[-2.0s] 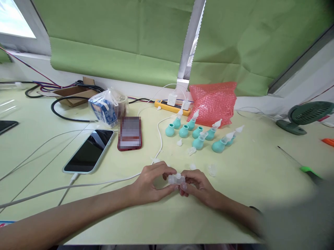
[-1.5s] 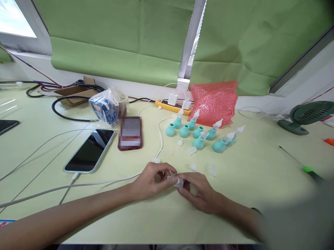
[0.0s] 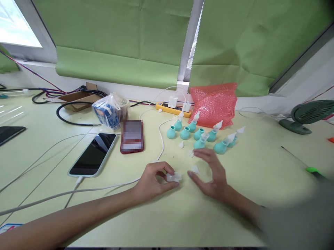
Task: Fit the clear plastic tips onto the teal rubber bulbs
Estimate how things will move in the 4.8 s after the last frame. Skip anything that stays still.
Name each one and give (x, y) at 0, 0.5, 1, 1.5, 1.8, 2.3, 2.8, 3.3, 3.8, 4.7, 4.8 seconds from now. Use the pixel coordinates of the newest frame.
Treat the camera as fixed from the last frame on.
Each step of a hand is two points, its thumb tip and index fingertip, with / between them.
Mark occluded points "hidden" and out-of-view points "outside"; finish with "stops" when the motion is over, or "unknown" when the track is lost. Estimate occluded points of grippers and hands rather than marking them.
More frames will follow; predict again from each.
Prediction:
clear plastic connector tube: (174, 178) (171, 170) (166, 164) (173, 172) (177, 176) (180, 180) (174, 187) (173, 185) (172, 183) (175, 191) (175, 188)
teal rubber bulb: (185, 134) (185, 134) (186, 130) (165, 179) (168, 181) (167, 184) (163, 185) (164, 183) (165, 184) (166, 191) (165, 188)
left hand: (178, 183)/(172, 178) (172, 171)/(175, 161) (169, 168)/(172, 154) (170, 179)/(176, 168) (175, 181)/(182, 172) (179, 188)/(172, 181) (165, 182)/(166, 184) (162, 181)/(166, 180) (164, 180)/(165, 179) (174, 193)/(174, 186) (175, 189)/(173, 185)
right hand: (191, 171)/(194, 155) (188, 136)/(190, 125) (188, 132)/(192, 132) (172, 187)/(170, 182) (178, 188)/(179, 168) (183, 184)/(181, 176) (181, 193)/(175, 185) (177, 192)/(172, 184) (172, 185)/(171, 188) (178, 159)/(174, 155) (181, 164)/(174, 157)

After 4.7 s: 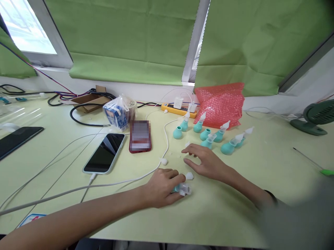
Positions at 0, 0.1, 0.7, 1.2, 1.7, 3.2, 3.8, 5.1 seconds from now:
clear plastic connector tube: (184, 189) (184, 186) (184, 181) (182, 177) (181, 174) (179, 172) (178, 169) (198, 126)
teal rubber bulb: (176, 188) (175, 186) (173, 183) (174, 180) (173, 177) (172, 176) (170, 173) (195, 132)
translucent pointed tip: hidden hidden (193, 163) (190, 170) (189, 170) (184, 167) (183, 164) (201, 121)
left hand: (184, 191)/(183, 185) (184, 187)/(182, 184) (188, 189)/(183, 181) (187, 184)/(181, 178) (186, 180)/(180, 176) (184, 179)/(180, 169) (182, 173)/(182, 172) (162, 176)/(181, 167)
right hand: (187, 158)/(182, 154) (189, 163)/(183, 156) (196, 167)/(188, 163) (197, 174)/(196, 169) (195, 176)/(193, 171) (185, 171)/(189, 171) (181, 163)/(191, 167) (199, 122)/(202, 126)

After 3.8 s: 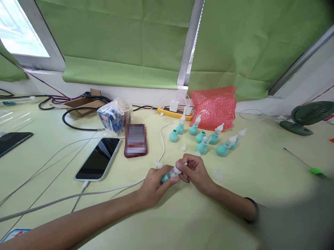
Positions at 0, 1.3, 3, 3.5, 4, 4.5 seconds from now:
clear plastic connector tube: (173, 173) (193, 129) stops
teal rubber bulb: (165, 178) (190, 135) stops
translucent pointed tip: (178, 169) (196, 124) stops
clear plastic connector tube: (197, 153) (197, 153) (174, 164) (172, 167) (169, 163) (166, 160)
teal rubber bulb: (200, 137) (200, 137) (200, 137) (200, 137) (204, 128) (173, 146)
left hand: (177, 178)/(177, 177) (158, 180)/(177, 171) (173, 168)/(174, 162) (172, 170)/(176, 164) (168, 165)/(168, 161) (166, 162)/(164, 159)
right hand: (176, 168)/(186, 171) (194, 125)/(197, 129) (182, 159)/(178, 152) (204, 132)/(208, 133) (208, 126)/(210, 129) (175, 144)/(176, 142)

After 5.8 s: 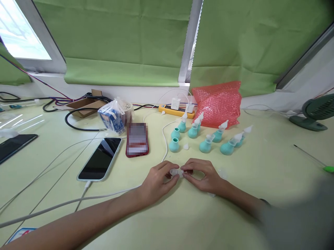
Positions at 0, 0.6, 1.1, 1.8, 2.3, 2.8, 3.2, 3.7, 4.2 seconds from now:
left hand: (176, 175)/(179, 171) (178, 174)/(179, 172) (178, 172)/(178, 173) (182, 181)/(182, 172) (184, 184)/(184, 174) (183, 183)/(185, 178) (184, 184)/(185, 178) (184, 182)/(185, 178) (183, 184)/(188, 175)

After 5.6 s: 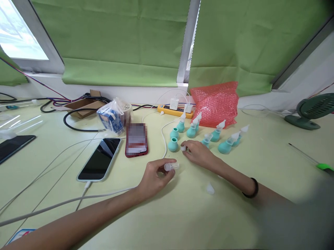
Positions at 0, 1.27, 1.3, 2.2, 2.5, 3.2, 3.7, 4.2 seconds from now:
clear plastic connector tube: (171, 167) (172, 164) (173, 165) (188, 175) (183, 173) (181, 173) (183, 173) (180, 171)
teal rubber bulb: (173, 144) (179, 178) (180, 178) (173, 179) (169, 177) (170, 176) (170, 179) (168, 178)
left hand: (175, 171)/(177, 163) (171, 169)/(173, 160) (172, 170)/(175, 161) (178, 183)/(179, 173) (180, 180)/(179, 173) (179, 179)/(177, 171) stops
right hand: (185, 151)/(182, 147) (183, 185)/(180, 174) (183, 185)/(180, 172) (194, 180)/(186, 174) (188, 179)/(181, 175) (182, 174)/(183, 173) (183, 156)/(183, 157) (186, 152)/(187, 154)

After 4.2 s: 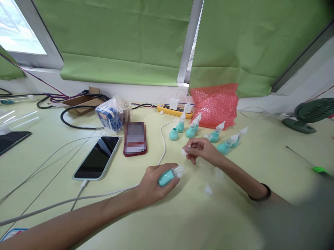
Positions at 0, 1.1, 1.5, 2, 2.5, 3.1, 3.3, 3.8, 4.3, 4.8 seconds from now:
clear plastic connector tube: (178, 172) (177, 174) (177, 173) (176, 167) (178, 163) (193, 134) stops
teal rubber bulb: (166, 178) (166, 181) (166, 181) (166, 176) (168, 173) (190, 141) stops
translucent pointed tip: (185, 151) (183, 169) (182, 168) (182, 161) (183, 157) (195, 128) stops
left hand: (176, 179)/(177, 170) (176, 181)/(179, 172) (175, 182)/(178, 170) (175, 177)/(176, 165) (172, 174)/(175, 160) (166, 169)/(173, 161) (165, 169)/(173, 164) (161, 169)/(167, 170) (174, 168)/(174, 167) (171, 167)/(170, 169)
right hand: (185, 152)/(186, 154) (188, 173)/(184, 172) (186, 172)/(184, 171) (182, 159)/(179, 162) (184, 150)/(186, 158) (193, 125)/(195, 121) (183, 144)/(180, 143) (172, 155)/(170, 158) (177, 164)/(175, 169) (187, 163)/(184, 162)

